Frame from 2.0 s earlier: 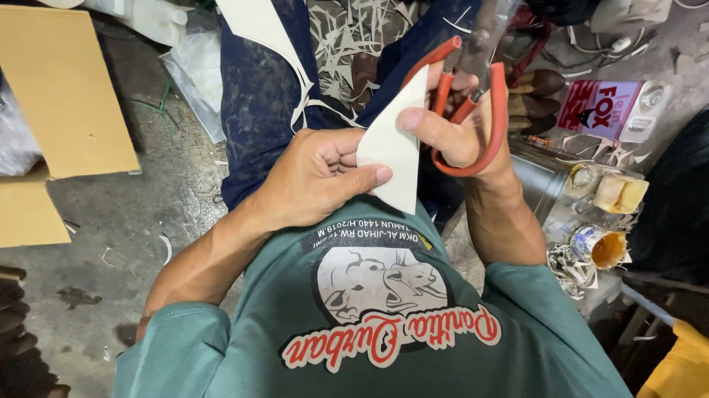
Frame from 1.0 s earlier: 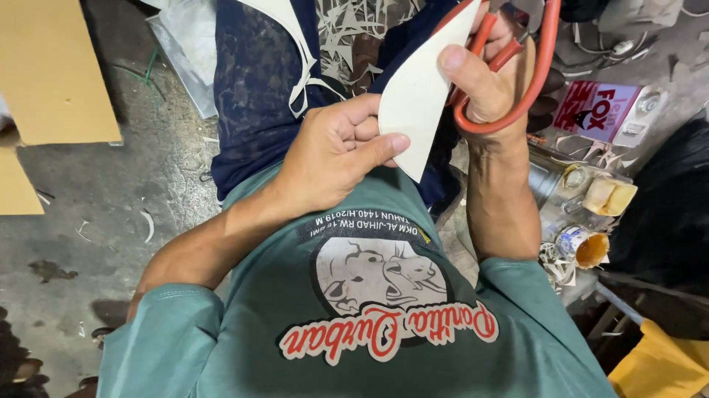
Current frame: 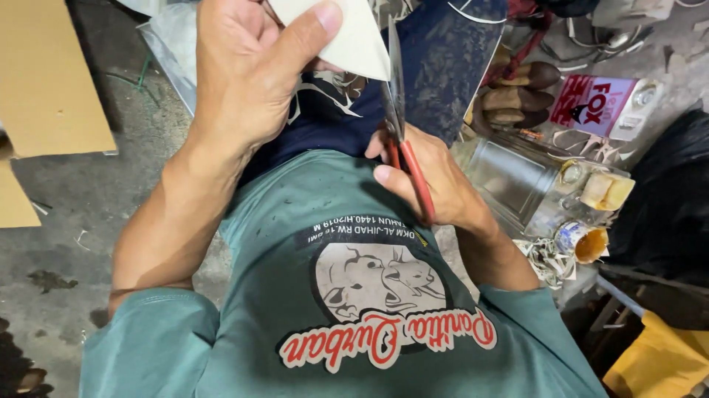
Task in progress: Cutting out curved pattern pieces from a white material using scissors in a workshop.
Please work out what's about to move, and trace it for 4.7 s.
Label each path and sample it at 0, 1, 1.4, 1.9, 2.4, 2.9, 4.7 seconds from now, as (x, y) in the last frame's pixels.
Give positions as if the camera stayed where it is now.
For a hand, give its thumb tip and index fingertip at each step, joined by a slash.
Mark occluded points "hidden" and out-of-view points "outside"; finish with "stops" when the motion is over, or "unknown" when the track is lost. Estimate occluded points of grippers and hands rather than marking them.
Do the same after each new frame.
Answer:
red-handled scissors: (401, 138) (402, 138) (402, 136) (408, 140) (412, 138) (418, 139) (422, 177)
curved white pattern piece: (346, 28) (344, 35) (346, 44) (354, 59) (364, 67) (377, 82) (365, 54)
left hand: (328, 18)/outside (338, 38)/(336, 6) (352, 65)/(348, 18) (364, 90)/(366, 38) (372, 113)/(380, 63) (380, 130)/(393, 87) (382, 86)/(365, 48)
right hand: (382, 175)/(375, 158) (381, 168)/(389, 172) (381, 171)/(388, 175) (385, 169)/(392, 175) (390, 167)/(387, 157) (385, 160)/(392, 154) (397, 100)/(418, 52)

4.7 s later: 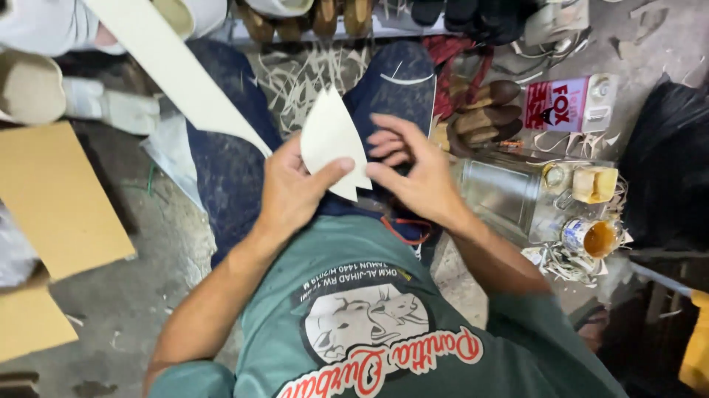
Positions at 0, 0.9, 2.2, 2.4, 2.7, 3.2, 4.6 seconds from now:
curved white pattern piece: (331, 142) (315, 116) (260, 125) (333, 93) (359, 90) outside (441, 136)
long strip of white material: (166, 64) (166, 64) (166, 64) (166, 64) (166, 64) (135, 26) (291, 126)
left hand: (350, 163)/(332, 136) (303, 130)/(312, 100) (262, 135)/(252, 121) (324, 117)/(331, 104) (356, 104)/(365, 97) (256, 128)/(177, 95) (311, 156)/(315, 136)
right hand: (367, 168)/(375, 128) outside outside unknown

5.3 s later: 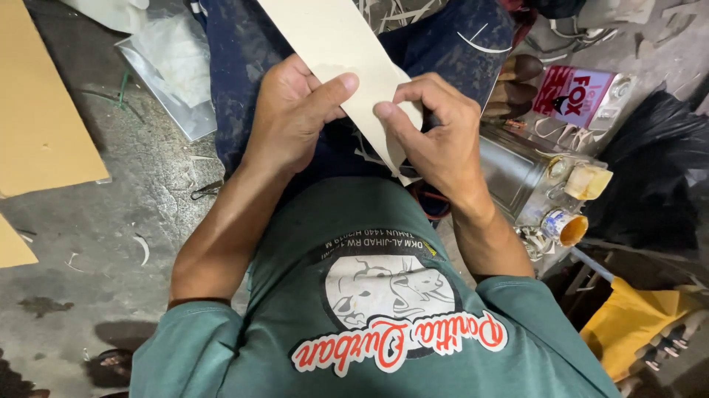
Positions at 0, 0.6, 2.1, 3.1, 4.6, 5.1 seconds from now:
curved white pattern piece: (405, 116) (400, 119) (344, 71) (348, 73) (348, 71) (346, 80)
long strip of white material: (332, 46) (331, 48) (305, 55) (318, 43) (307, 16) (290, 9)
left hand: (345, 87)/(350, 62) (340, 82)/(350, 64) (338, 103)/(352, 74) (335, 82)/(353, 72) (338, 61)/(335, 45) (336, 68)/(323, 11)
right hand: (380, 109)/(392, 102) (373, 112)/(389, 114) (354, 69)/(356, 31) (368, 75)/(374, 72) (377, 133)/(376, 124) (376, 147)/(381, 139)

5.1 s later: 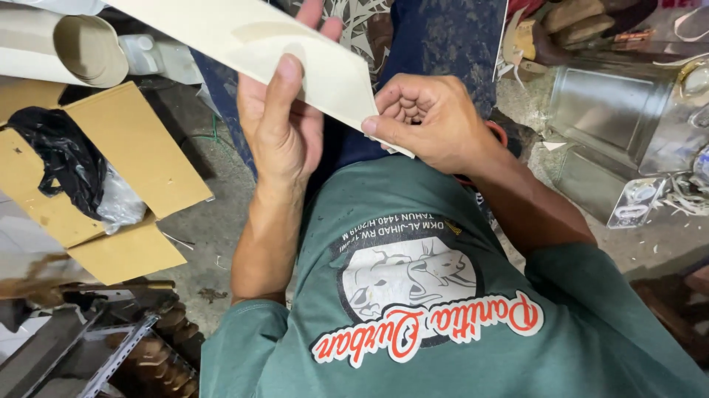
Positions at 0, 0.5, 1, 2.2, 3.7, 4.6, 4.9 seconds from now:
red-handled scissors: (495, 133) (495, 133) (495, 133) (444, 142) (400, 119) (406, 128) (411, 127)
curved white pattern piece: (316, 72) (315, 82) (319, 80) (281, 69) (282, 44) (273, 61) (278, 64)
long strip of white material: (227, 31) (222, 33) (222, 34) (201, 49) (207, 49) (191, 70) (181, 71)
left hand: (292, 66)/(275, 14) (286, 60)/(267, 19) (290, 66)/(280, 16) (298, 86)/(279, 47) (247, 39)/(224, 4) (270, 66)/(251, 33) (292, 81)/(272, 44)
right hand: (372, 128)/(376, 118) (366, 136)/(370, 125) (369, 121)/(373, 126) (457, 140)/(460, 128) (374, 172)/(370, 149) (378, 172)/(390, 172) (377, 167)/(375, 157)

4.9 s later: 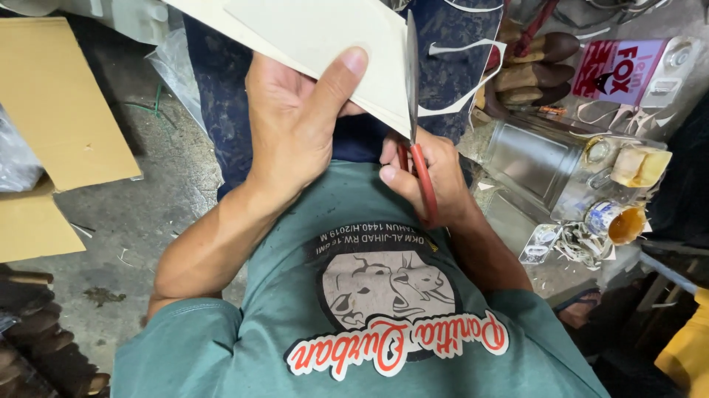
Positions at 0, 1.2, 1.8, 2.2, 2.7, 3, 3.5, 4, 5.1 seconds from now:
red-handled scissors: (414, 144) (417, 141) (407, 133) (398, 133) (392, 133) (381, 130) (366, 120) (351, 120) (331, 113)
curved white pattern piece: (338, 46) (347, 69) (335, 77) (322, 88) (313, 101) (300, 103) (292, 107) (281, 123) (292, 136)
long strip of white material: (233, 20) (266, 31) (266, 35) (265, 38) (303, 24) (288, 27) (281, 31) (273, 43) (286, 51)
left hand: (351, 66)/(334, 24) (362, 102)/(354, 64) (348, 113)/(346, 72) (337, 122)/(339, 81) (321, 128)/(325, 90) (309, 132)/(314, 99) (299, 138)/(298, 120) (283, 151)/(291, 128) (291, 165)/(308, 140)
right hand: (387, 173)/(385, 163) (396, 178)/(401, 165) (388, 178)/(400, 175) (384, 179)/(391, 173) (383, 176)/(395, 169) (374, 174)/(385, 168) (362, 166)/(375, 160) (353, 165)/(359, 158) (330, 150)/(351, 149)

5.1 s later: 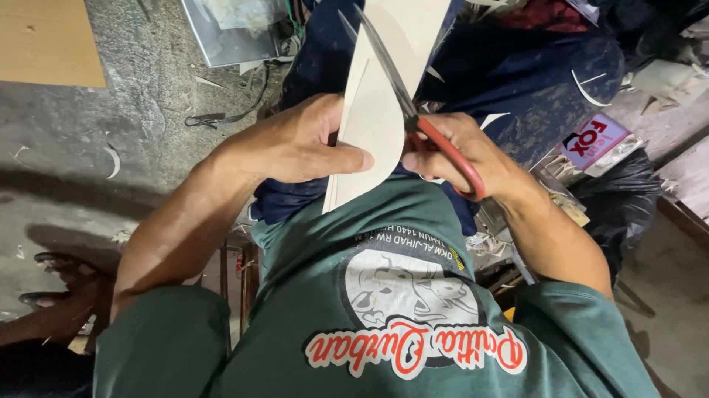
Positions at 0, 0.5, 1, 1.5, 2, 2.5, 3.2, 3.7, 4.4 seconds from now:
red-handled scissors: (419, 122) (413, 111) (565, 127) (598, 150) (603, 169) (476, 182) (472, 184) (471, 184) (473, 190)
curved white pattern piece: (369, 130) (364, 122) (473, 79) (508, 167) (501, 189) (530, 96) (517, 111) (501, 120) (492, 131)
long strip of white material: (404, 31) (384, 18) outside stops
left hand: (356, 162)/(386, 141) (358, 156)/(386, 122) (511, 118)/(505, 113) (477, 206)/(484, 195) (471, 224)/(472, 214) (521, 71)/(532, 45) (515, 105)/(532, 77) (500, 132)/(512, 103) (485, 158)/(515, 117)
right hand: (403, 160)/(424, 167) (403, 151)/(431, 161) (496, 137)/(485, 132) (544, 153)/(555, 132) (540, 174)/(543, 165) (452, 218)/(442, 188) (445, 220)/(434, 199) (440, 211)/(440, 208) (443, 213)/(452, 223)

